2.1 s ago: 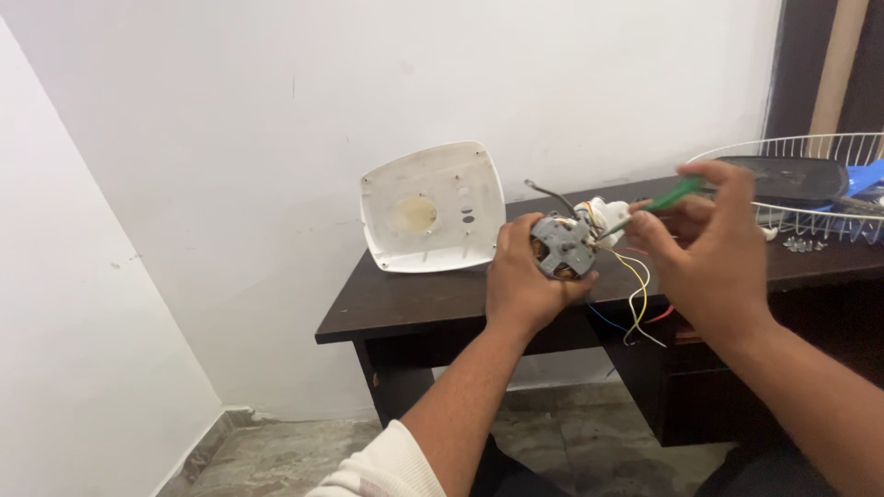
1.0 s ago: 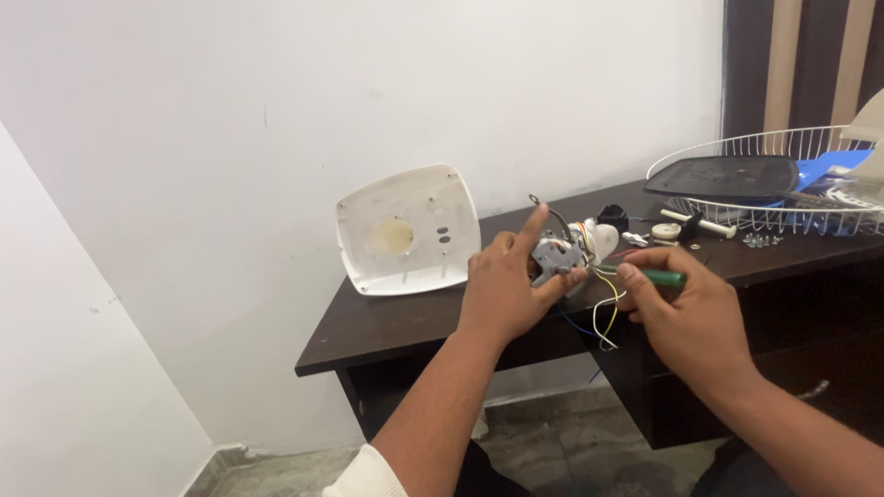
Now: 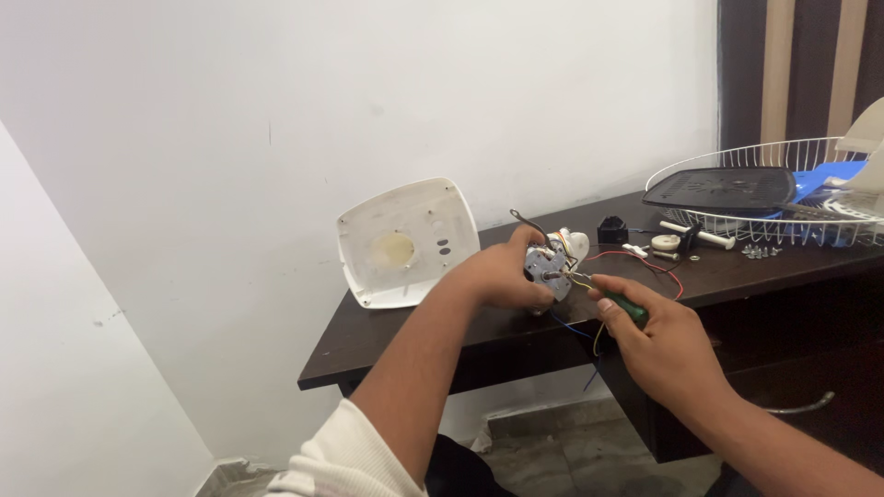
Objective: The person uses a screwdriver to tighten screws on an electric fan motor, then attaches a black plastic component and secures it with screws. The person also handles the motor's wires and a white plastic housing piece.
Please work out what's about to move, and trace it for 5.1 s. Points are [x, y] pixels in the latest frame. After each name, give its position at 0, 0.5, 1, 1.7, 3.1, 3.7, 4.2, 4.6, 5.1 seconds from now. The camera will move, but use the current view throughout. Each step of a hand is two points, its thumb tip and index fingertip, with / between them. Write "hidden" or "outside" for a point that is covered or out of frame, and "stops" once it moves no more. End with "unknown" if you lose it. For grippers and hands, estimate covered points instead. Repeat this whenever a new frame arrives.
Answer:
metal fan motor with wires and white bracket: [547, 272] [537, 278] [547, 285] [561, 287] [545, 278] stops
green-handled screwdriver: [615, 300] [615, 295] [624, 298] [635, 304] [624, 291] [630, 280] [622, 279] [632, 278] [635, 282]
left hand: [548, 301]/[538, 239] [567, 248]/[525, 249] [572, 253]/[557, 257] [592, 291]/[587, 286] [580, 270]/[572, 265] [579, 270]/[571, 264] [583, 269]/[577, 268] stops
right hand: [599, 303]/[595, 284] [606, 298]/[618, 287] [615, 300]/[627, 300] [626, 305]/[633, 304] [609, 294]/[627, 293] [610, 287]/[626, 269] [615, 290]/[633, 265] [617, 282]/[636, 268] [623, 272]/[643, 266]

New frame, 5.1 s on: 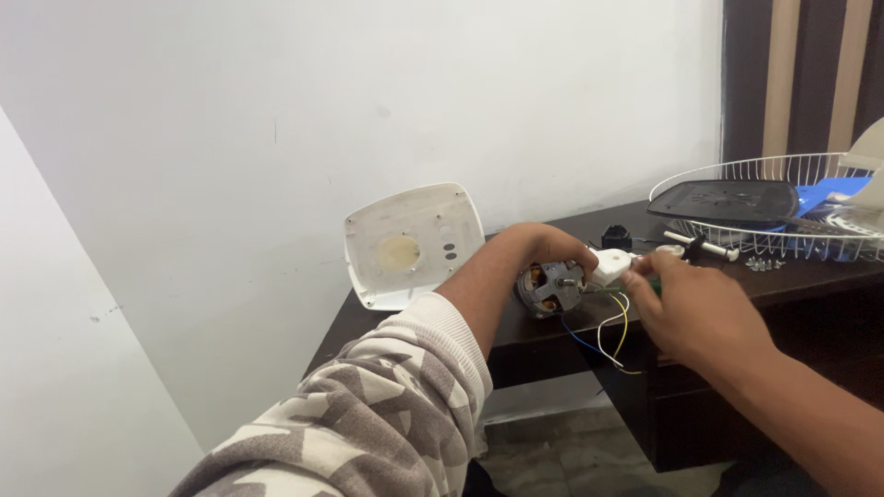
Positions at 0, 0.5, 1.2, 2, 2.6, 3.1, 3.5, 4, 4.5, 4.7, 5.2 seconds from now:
right hand: [624, 276]/[644, 272] [623, 303]/[647, 281] [625, 291]/[646, 292] [616, 300]/[635, 283] [620, 294]/[635, 292] [620, 297]/[644, 304] [622, 294]/[644, 304] [624, 294]/[641, 299] [623, 289]/[641, 299] [615, 295]/[631, 280] [617, 280]/[629, 276]

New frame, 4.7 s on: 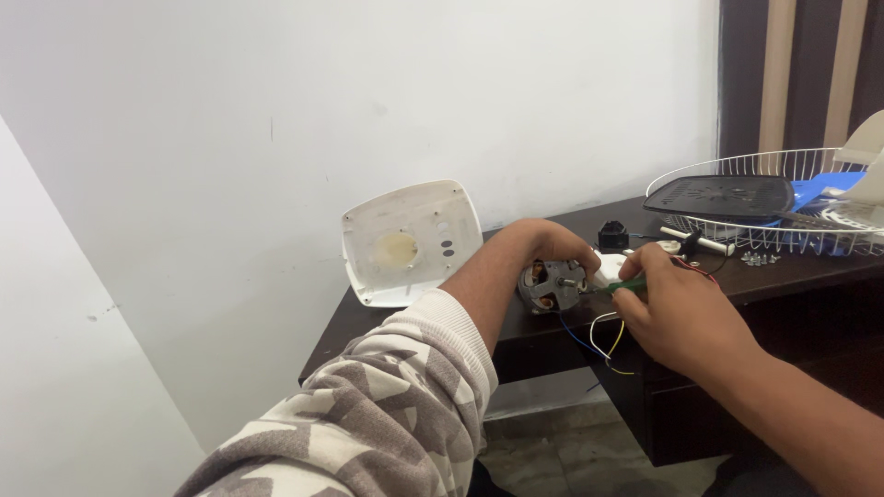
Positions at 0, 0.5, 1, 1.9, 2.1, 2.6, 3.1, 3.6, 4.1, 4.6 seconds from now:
green-handled screwdriver: [626, 286] [625, 287] [620, 281] [623, 283] [617, 282] [610, 283] [609, 281] [619, 277] [607, 283] [607, 278]
left hand: [585, 278]/[585, 275] [582, 276]/[585, 270] [581, 271]/[578, 266] [582, 270]/[578, 264] [580, 270]/[576, 264] [582, 268]/[572, 265] [583, 271]/[573, 268] [584, 269]/[570, 262] [582, 270]/[578, 270] [588, 270]/[578, 268]
right hand: [613, 291]/[629, 276] [616, 276]/[627, 272] [614, 294]/[616, 275] [607, 286]/[620, 279] [605, 294]/[610, 282] [592, 281]/[621, 296] [601, 293]/[598, 280] [595, 278]/[608, 282] [608, 296]/[608, 286] [598, 284]/[607, 289]

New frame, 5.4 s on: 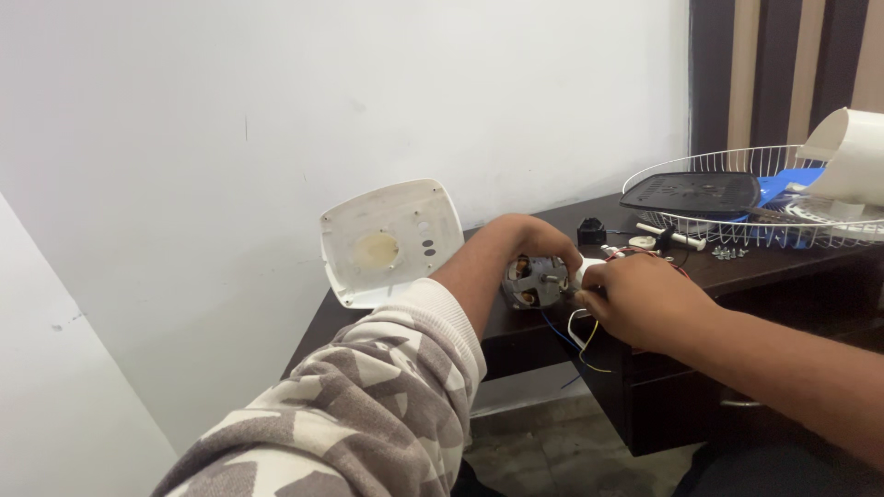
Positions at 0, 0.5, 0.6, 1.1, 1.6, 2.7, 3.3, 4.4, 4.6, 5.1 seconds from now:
metal fan motor with wires and white bracket: [536, 280] [538, 281] [541, 282] [541, 280] [532, 249] [520, 252] [532, 258] [528, 240] stops
green-handled screwdriver: [590, 290] [581, 295] [584, 294] [597, 301] [600, 189] hidden [574, 240] stops
left hand: [570, 277]/[566, 274] [570, 278]/[568, 278] [565, 272]/[561, 277] [571, 272]/[566, 271] [562, 243]/[550, 233] [543, 206]/[526, 216] [532, 264]/[501, 235] [526, 272]/[489, 218] [516, 275]/[490, 215] [530, 266]/[478, 205]
right hand: [582, 300]/[588, 298] [576, 300]/[587, 311] [578, 299]/[587, 311] [592, 300]/[599, 303] [622, 194]/[616, 182] [567, 227]/[572, 230] [590, 247]/[578, 237] [551, 269]/[549, 217] [550, 270]/[552, 226] [562, 255]/[562, 239]

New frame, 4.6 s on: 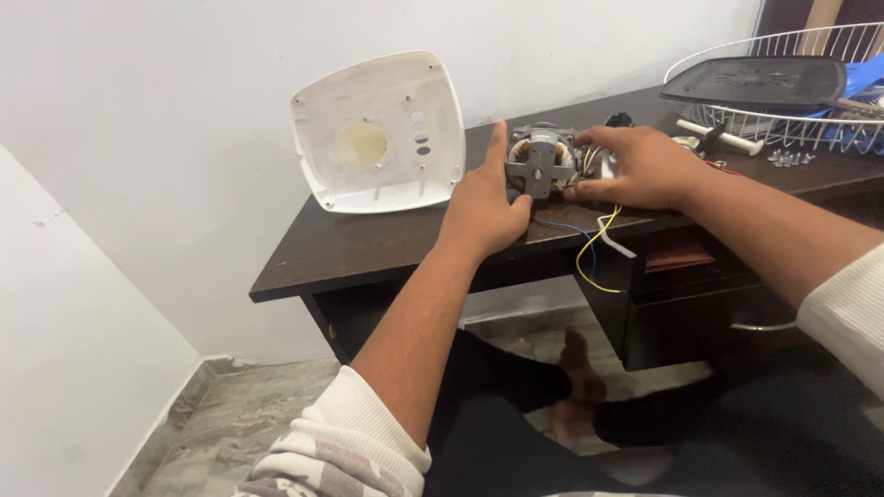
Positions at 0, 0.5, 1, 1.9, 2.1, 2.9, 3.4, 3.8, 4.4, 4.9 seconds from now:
metal fan motor with wires and white bracket: [541, 162] [543, 154] [545, 121] [534, 128] [532, 127] [541, 129] [534, 133] [536, 131] [545, 132] [543, 130]
black plastic gearbox housing: [620, 121] [620, 121] [620, 121] [620, 121] [581, 128] [396, 172] [427, 185] [439, 187] [556, 108] [553, 133]
left hand: [523, 203]/[492, 120] [542, 192]/[474, 105] [588, 151]/[498, 94] [578, 159]/[506, 122] [576, 159]/[504, 122] [586, 164]/[519, 120] stops
right hand: [570, 197]/[577, 136] [587, 177]/[589, 155] [587, 142]/[572, 160] [605, 108]/[609, 85] [592, 141]/[594, 123] [565, 99]/[549, 55] [560, 135]/[570, 64] [564, 136]/[567, 72] [661, 22]/[641, 46] [644, 56]/[621, 67]

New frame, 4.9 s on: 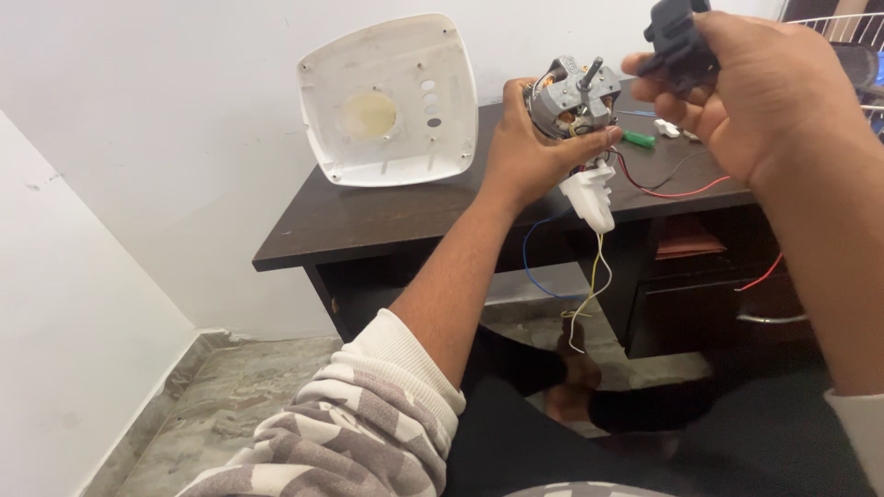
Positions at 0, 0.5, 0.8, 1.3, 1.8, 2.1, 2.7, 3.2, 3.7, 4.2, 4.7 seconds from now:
black plastic gearbox housing: [681, 44] [653, 54] [655, 41] [627, 50] [631, 35] [636, 36] [597, 59] [603, 69] [586, 68] [589, 70] [589, 76]
left hand: [617, 141]/[548, 94] [616, 142]/[548, 95] [620, 138]/[531, 86] [619, 137]/[545, 91] [618, 136]/[543, 90] [617, 138]/[546, 93] [611, 142]/[542, 90] [623, 138]/[548, 93] stops
right hand: [696, 19]/[667, 32] [670, 38]/[670, 36] [663, 35]/[663, 37] [634, 36]/[648, 29] [649, 29]/[642, 27] [650, 32]/[636, 53] [614, 61]/[606, 84] [651, 41]/[633, 52] [613, 69]/[598, 19] [610, 84]/[610, 17] [622, 83]/[641, 22]

